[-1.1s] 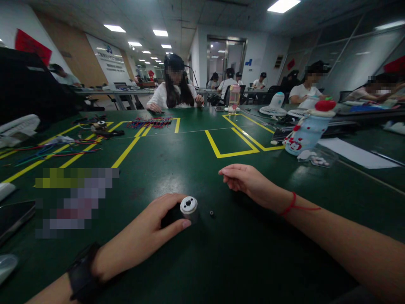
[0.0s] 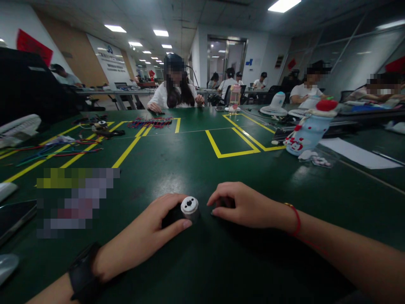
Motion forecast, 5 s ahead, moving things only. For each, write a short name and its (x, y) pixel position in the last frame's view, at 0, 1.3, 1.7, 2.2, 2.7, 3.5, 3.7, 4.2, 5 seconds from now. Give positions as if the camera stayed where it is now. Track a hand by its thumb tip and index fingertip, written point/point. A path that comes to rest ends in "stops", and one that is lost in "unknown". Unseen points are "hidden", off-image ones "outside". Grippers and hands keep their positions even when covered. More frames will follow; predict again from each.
right hand: (215, 213)/(210, 208) (206, 195)/(192, 192) (223, 171)/(219, 175) (217, 179)/(216, 183) (205, 201)/(200, 201) (216, 209)/(213, 208) (215, 215)/(211, 213) (216, 206)/(209, 198) (216, 198)/(213, 195)

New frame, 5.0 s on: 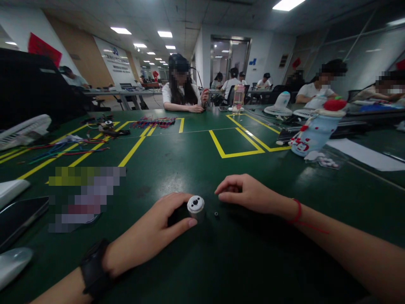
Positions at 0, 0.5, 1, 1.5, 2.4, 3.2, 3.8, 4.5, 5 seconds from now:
small metal pinion gear: (216, 214) (210, 201) (194, 202) (196, 202) (196, 202) (216, 200) (217, 213) (217, 213) (210, 200)
right hand: (220, 198)/(217, 196) (213, 204)/(209, 201) (198, 205)/(191, 201) (226, 172)/(227, 184) (217, 183)/(219, 192) (219, 201)/(218, 200) (220, 210)/(215, 207) (226, 174)/(225, 176) (214, 204)/(210, 201)

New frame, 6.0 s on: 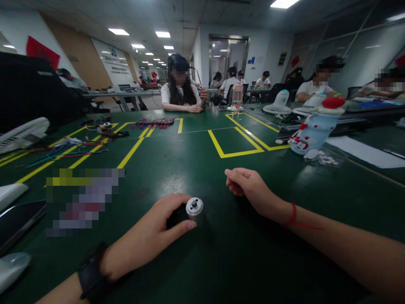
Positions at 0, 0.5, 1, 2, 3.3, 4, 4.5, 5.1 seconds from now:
small metal pinion gear: (195, 204) (195, 204) (192, 203) (214, 214) (192, 202) stops
right hand: (225, 170)/(227, 185) (222, 173)/(225, 188) (195, 206)/(190, 202) (222, 194)/(215, 188) (196, 207)/(192, 202) (232, 162)/(229, 176) (227, 168)/(228, 183) (202, 200)/(196, 196)

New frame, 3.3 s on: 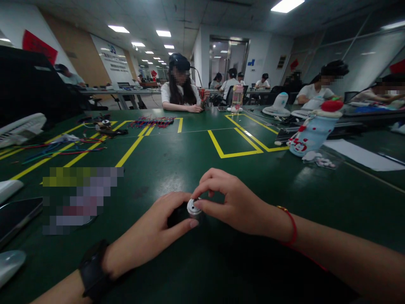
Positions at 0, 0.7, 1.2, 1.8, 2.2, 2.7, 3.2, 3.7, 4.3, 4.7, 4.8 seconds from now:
small metal pinion gear: (194, 201) (195, 203) (195, 203) (195, 203) (203, 188) (214, 213) (216, 213) (216, 213) (212, 212) (200, 197) (194, 200)
right hand: (198, 205)/(193, 200) (233, 162)/(230, 176) (228, 167)/(229, 182) (204, 199)/(197, 195) (208, 191)/(204, 191) (217, 215)/(213, 214) (226, 174)/(223, 177) (225, 173)/(224, 177) (217, 217)/(212, 210) (205, 201)/(199, 196) (200, 204)/(193, 198)

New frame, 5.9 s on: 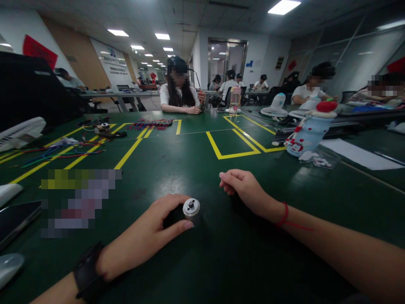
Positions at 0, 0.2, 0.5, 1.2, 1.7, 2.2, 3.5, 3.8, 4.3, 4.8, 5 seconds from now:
small metal pinion gear: (191, 204) (191, 204) (191, 204) (196, 197) (211, 215) (213, 215) (213, 215) (197, 198) (193, 205) stops
right hand: (220, 174)/(222, 187) (219, 176)/(221, 189) (215, 197)/(203, 198) (201, 198)/(198, 196) (213, 217)/(210, 217) (214, 204)/(212, 205) (217, 223)/(213, 215) (201, 202)/(199, 197) (199, 203)/(194, 209) (229, 163)/(223, 178) (230, 162)/(230, 177)

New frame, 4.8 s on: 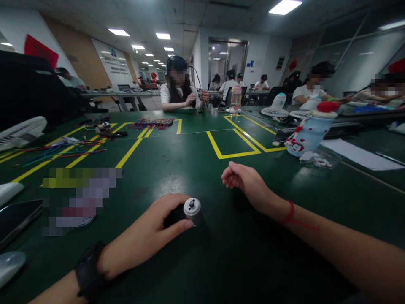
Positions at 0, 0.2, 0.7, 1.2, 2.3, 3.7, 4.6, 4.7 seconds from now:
small metal pinion gear: (192, 203) (192, 203) (192, 203) (189, 201) (212, 215) (193, 200) (191, 205) (191, 205)
right hand: (229, 163)/(223, 178) (231, 162)/(230, 176) (219, 188)/(229, 189) (193, 202)/(190, 198) (214, 211)/(209, 209) (197, 203)/(193, 200) (224, 169)/(228, 182) (224, 170)/(228, 182)

